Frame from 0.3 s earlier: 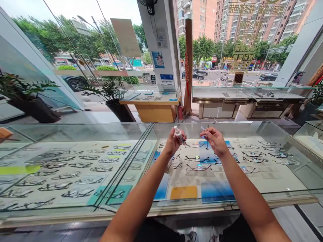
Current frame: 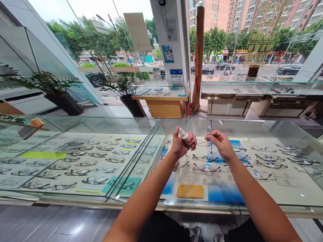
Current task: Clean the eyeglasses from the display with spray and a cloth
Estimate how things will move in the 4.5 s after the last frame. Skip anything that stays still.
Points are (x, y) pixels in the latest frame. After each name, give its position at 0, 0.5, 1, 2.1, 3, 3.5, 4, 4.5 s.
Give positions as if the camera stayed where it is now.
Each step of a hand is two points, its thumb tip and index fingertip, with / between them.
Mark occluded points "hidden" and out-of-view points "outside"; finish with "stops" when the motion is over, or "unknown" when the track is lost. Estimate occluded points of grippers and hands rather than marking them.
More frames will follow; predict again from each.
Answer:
thin metal-framed eyeglasses: (210, 136) (201, 141) (208, 138) (209, 137) (208, 138) (209, 138) stops
small white spray bottle: (184, 136) (192, 139) (198, 146) (161, 125) (159, 129) stops
beige cleaning cloth: (180, 162) (180, 162) (180, 162) (180, 162) (180, 162) (168, 160) (167, 160) (169, 153)
left hand: (175, 122)/(187, 141) (197, 133)/(193, 143) (206, 146)/(198, 148) (167, 126)/(164, 126) (167, 129)/(158, 125) (179, 144)/(172, 144) (176, 143)/(171, 143) (184, 130)/(179, 134)
right hand: (209, 135)/(208, 137) (198, 145)/(201, 147) (207, 136)/(207, 139) (207, 137)/(209, 139) (207, 136)/(209, 139) (208, 136)/(210, 138) stops

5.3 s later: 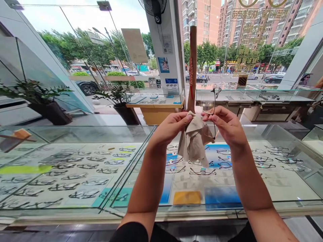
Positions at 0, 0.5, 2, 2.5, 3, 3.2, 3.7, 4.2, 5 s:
thin metal-framed eyeglasses: (211, 116) (213, 114) (211, 109) stops
beige cleaning cloth: (195, 140) (200, 130) (204, 134) stops
left hand: (194, 115)/(197, 122) (200, 124)/(203, 134) (217, 130)/(209, 132) (216, 130)/(213, 127) (210, 128)/(214, 126) (209, 130)/(212, 132) (208, 123)/(208, 121) (213, 127)/(215, 125) (213, 129)/(214, 125)

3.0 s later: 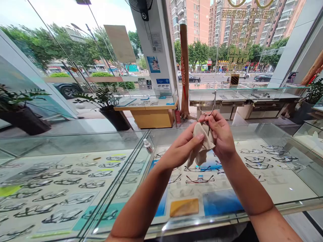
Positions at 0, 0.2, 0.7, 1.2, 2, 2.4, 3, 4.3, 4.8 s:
thin metal-framed eyeglasses: (207, 112) (207, 113) (206, 117) (206, 114) (206, 113) (205, 114) (191, 119) (191, 122) (188, 123)
beige cleaning cloth: (201, 144) (198, 146) (200, 148) (203, 143) (202, 145) (200, 146) (187, 136) (185, 133) (184, 140)
left hand: (205, 134)/(209, 130) (205, 136)/(207, 137) (203, 128)/(203, 125) (208, 132)/(211, 129) (209, 135)/(210, 129) (202, 126)/(201, 139) (178, 111)/(188, 123) (188, 125)/(190, 117) (181, 117)/(184, 127)
right hand: (208, 115)/(207, 120) (208, 116)/(207, 120) (203, 123)/(202, 125) (207, 119)/(208, 125) (205, 119)/(206, 124) (204, 119)/(204, 124) (196, 125)/(199, 130) (191, 127)/(197, 133) (190, 135)/(198, 140)

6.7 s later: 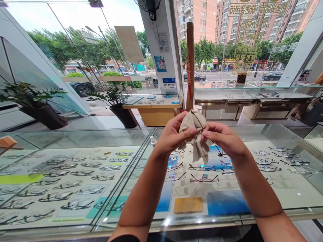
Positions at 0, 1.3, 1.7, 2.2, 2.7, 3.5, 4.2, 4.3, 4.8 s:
thin metal-framed eyeglasses: (201, 125) (203, 116) (199, 122) (199, 125) (200, 129) (202, 128) (203, 129) (202, 129) (196, 117)
beige cleaning cloth: (195, 132) (174, 138) (173, 140) (173, 140) (173, 139) (178, 137) (180, 138) (179, 138) (164, 132)
left hand: (197, 129)/(195, 121) (182, 121)/(181, 123) (184, 123)/(181, 126) (182, 122)/(181, 124) (179, 121)/(175, 125) (204, 147)/(191, 115) (208, 146)/(194, 119) (208, 145)/(194, 119) (191, 126)/(164, 111)
right hand: (202, 132)/(203, 139) (211, 124)/(212, 130) (210, 129)/(212, 136) (210, 135)/(212, 142) (210, 138)/(212, 145) (213, 138)/(214, 145) (211, 139)/(214, 147) (212, 139)/(213, 146) (214, 133)/(225, 109)

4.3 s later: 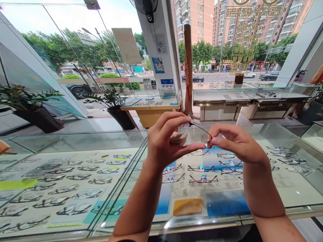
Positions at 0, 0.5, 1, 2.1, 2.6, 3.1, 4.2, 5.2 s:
thin metal-framed eyeglasses: (200, 130) (194, 118) (196, 116) (196, 111) stops
beige cleaning cloth: (177, 139) (161, 134) (164, 132) (163, 132) (163, 132) (162, 130) (164, 130) (170, 133)
left hand: (206, 146)/(192, 120) (189, 127)/(162, 113) (190, 128)/(172, 111) (185, 121)/(166, 106) (185, 122)/(165, 107) (183, 119)/(166, 105) (184, 119)/(167, 106) (188, 117)/(172, 104)
right hand: (209, 140)/(211, 147) (212, 134)/(222, 110) (213, 124)/(220, 108) (217, 119)/(223, 104) (214, 118)/(221, 105) (215, 118)/(220, 105) (214, 118)/(219, 106) (212, 120)/(219, 105)

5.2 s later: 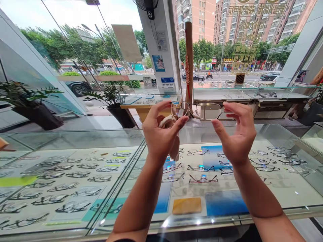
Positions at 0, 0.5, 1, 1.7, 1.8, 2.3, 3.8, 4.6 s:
thin metal-framed eyeglasses: (196, 110) (194, 110) (191, 110) (197, 113) (197, 113) (197, 113) (200, 116) (212, 119)
beige cleaning cloth: (171, 132) (169, 128) (167, 130) (171, 130) (171, 130) (172, 131) (182, 143) (190, 169)
left hand: (188, 116)/(172, 102) (185, 115)/(165, 101) (187, 118)/(158, 102) (191, 121)/(165, 104) (191, 122)/(165, 105) (195, 124)/(166, 106) (188, 120)/(171, 109) (198, 115)/(201, 124)
right hand: (213, 120)/(221, 104) (212, 120)/(219, 104) (215, 117)/(220, 103) (227, 110)/(227, 109) (228, 110)/(228, 109) (226, 112)/(228, 109) (231, 112)/(227, 112) (208, 128)/(205, 122)

